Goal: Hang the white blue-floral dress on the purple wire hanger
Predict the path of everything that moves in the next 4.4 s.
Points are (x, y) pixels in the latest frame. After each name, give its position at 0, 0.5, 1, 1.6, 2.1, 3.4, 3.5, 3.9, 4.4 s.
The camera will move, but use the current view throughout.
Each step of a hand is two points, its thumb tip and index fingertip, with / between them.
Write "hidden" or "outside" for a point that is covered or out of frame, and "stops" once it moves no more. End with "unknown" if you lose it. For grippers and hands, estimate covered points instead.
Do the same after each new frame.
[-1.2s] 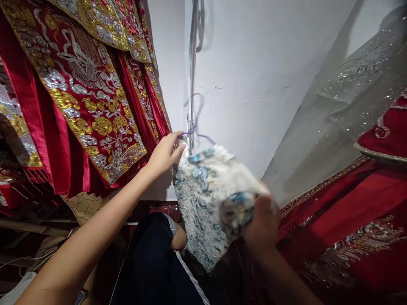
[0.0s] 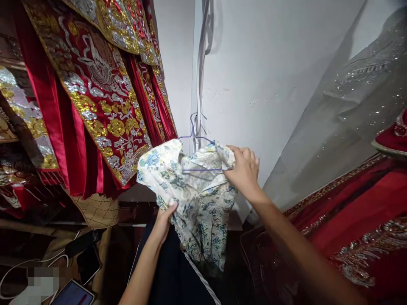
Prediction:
white blue-floral dress: (194, 195) (184, 193) (191, 188) (192, 188) (194, 187) (194, 189) (194, 187) (193, 187) (201, 191)
left hand: (171, 199)/(171, 193) (174, 216)/(177, 210) (191, 231)/(188, 222) (191, 230)/(193, 230) (194, 226)/(196, 230) (200, 228)/(200, 236) (199, 228)/(201, 235) (202, 227)/(203, 233) (199, 163)/(200, 154)
right hand: (226, 164)/(228, 147) (194, 213)/(191, 210) (191, 228)/(194, 233) (191, 225)/(193, 230) (193, 225)/(197, 233) (203, 223)/(204, 233) (204, 216)/(203, 225) (204, 153)/(201, 159) (205, 155)/(201, 162)

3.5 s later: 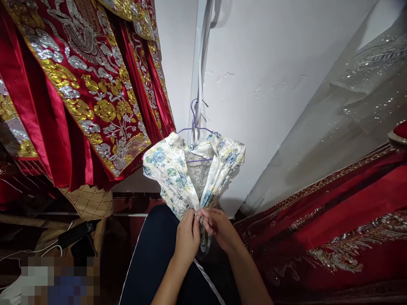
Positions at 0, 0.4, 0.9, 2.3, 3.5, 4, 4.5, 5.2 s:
white blue-floral dress: (193, 178) (193, 177) (203, 182) (209, 226) (200, 186) (214, 182) (209, 187) (205, 241)
purple wire hanger: (195, 140) (195, 140) (195, 140) (195, 140) (204, 138) (199, 129) (196, 130) (187, 172)
left hand: (198, 218)/(198, 225) (200, 217)/(201, 222) (201, 152)/(203, 142) (207, 186)/(211, 184) (164, 147)/(171, 142) (158, 141)/(159, 142) (160, 138)/(164, 142) (196, 155)/(201, 160)
right hand: (203, 207)/(201, 215) (208, 141)/(202, 148) (208, 143)/(204, 151) (206, 203)/(196, 201) (227, 157)/(230, 139) unknown

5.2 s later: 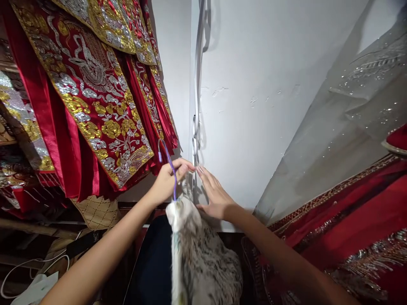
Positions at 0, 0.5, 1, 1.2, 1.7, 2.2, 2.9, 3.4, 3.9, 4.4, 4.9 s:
white blue-floral dress: (200, 254) (200, 194) (188, 195) (183, 193) (187, 192) (192, 189) (197, 195) (194, 192) (199, 221) (197, 216) (201, 202)
purple wire hanger: (175, 185) (212, 146) (192, 147) stops
left hand: (190, 167)/(196, 171) (159, 172)/(177, 176) (171, 201)/(171, 195) (170, 209)/(176, 203) (171, 219)/(156, 212) (197, 226)/(198, 233) (197, 157)/(199, 154) (150, 173)/(154, 182) (200, 198)/(206, 194) (178, 211)/(171, 217) (165, 173)/(167, 171)
right hand: (195, 205)/(195, 170) (229, 168)/(239, 147) (208, 194)/(210, 183) (198, 212)/(196, 219) (203, 218)/(207, 231) (205, 197)/(203, 205) (200, 158)/(197, 166) (197, 197)/(197, 206) unknown

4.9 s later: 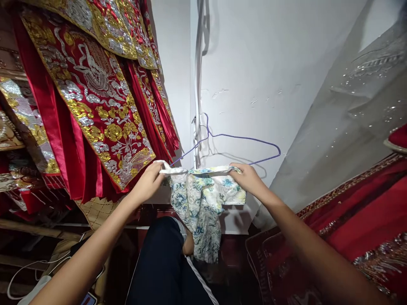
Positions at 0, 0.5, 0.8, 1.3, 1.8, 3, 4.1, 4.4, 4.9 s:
white blue-floral dress: (202, 203) (203, 205) (195, 208) (214, 199) (214, 203) (183, 220) (205, 199) (191, 195) (195, 190)
purple wire hanger: (216, 151) (217, 152) (214, 157) (203, 149) (200, 147) (168, 178) (196, 152) stops
left hand: (167, 174)/(168, 173) (166, 166)/(169, 165) (173, 156)/(180, 150) (172, 151)/(176, 149) (162, 153)/(164, 152) (169, 174)/(178, 169) (175, 167)/(176, 157) (174, 174)/(179, 163) (199, 219)/(197, 208)
right hand: (229, 173)/(226, 177) (224, 177)/(225, 183) (213, 184)/(207, 183) (251, 167)/(248, 167) (262, 157)/(240, 164) (217, 173)/(218, 153) (254, 164)/(253, 161) (200, 188)/(200, 190) (200, 209)/(202, 218)

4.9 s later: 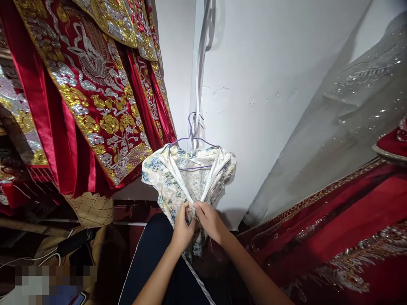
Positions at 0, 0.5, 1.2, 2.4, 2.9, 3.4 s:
white blue-floral dress: (191, 186) (193, 188) (191, 187) (194, 192) (206, 192) (193, 227)
left hand: (194, 215)/(192, 204) (191, 215)/(189, 223) (191, 219)/(190, 228) (176, 143)/(179, 145) (165, 187)/(165, 193) (191, 182)/(194, 180)
right hand: (196, 205)/(197, 214) (192, 210)/(189, 203) (192, 206)/(193, 218) (194, 159)/(193, 167) (198, 194)/(201, 205) (189, 199)/(183, 201)

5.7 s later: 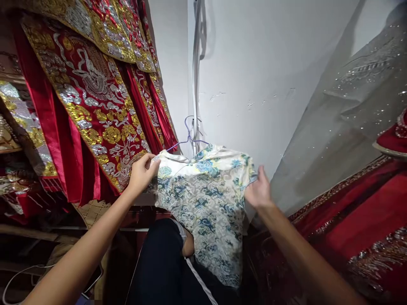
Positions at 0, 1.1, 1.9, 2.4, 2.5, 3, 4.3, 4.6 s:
white blue-floral dress: (207, 202) (194, 200) (190, 202) (191, 200) (192, 200) (197, 192) (190, 198) (210, 207)
purple wire hanger: (189, 147) (211, 152) (194, 157) stops
left hand: (159, 160)/(159, 159) (158, 181)/(173, 180) (170, 226)/(170, 220) (178, 235)/(178, 225) (174, 233)/(175, 224) (200, 229)/(201, 231) (141, 165)/(142, 171) (170, 193)/(169, 196)
right hand: (247, 162)/(231, 157) (227, 175)/(236, 152) (197, 215)/(196, 228) (201, 214)/(203, 224) (202, 215)/(205, 228) (199, 228)/(198, 241) (202, 192)/(203, 200) (200, 207)/(201, 219)

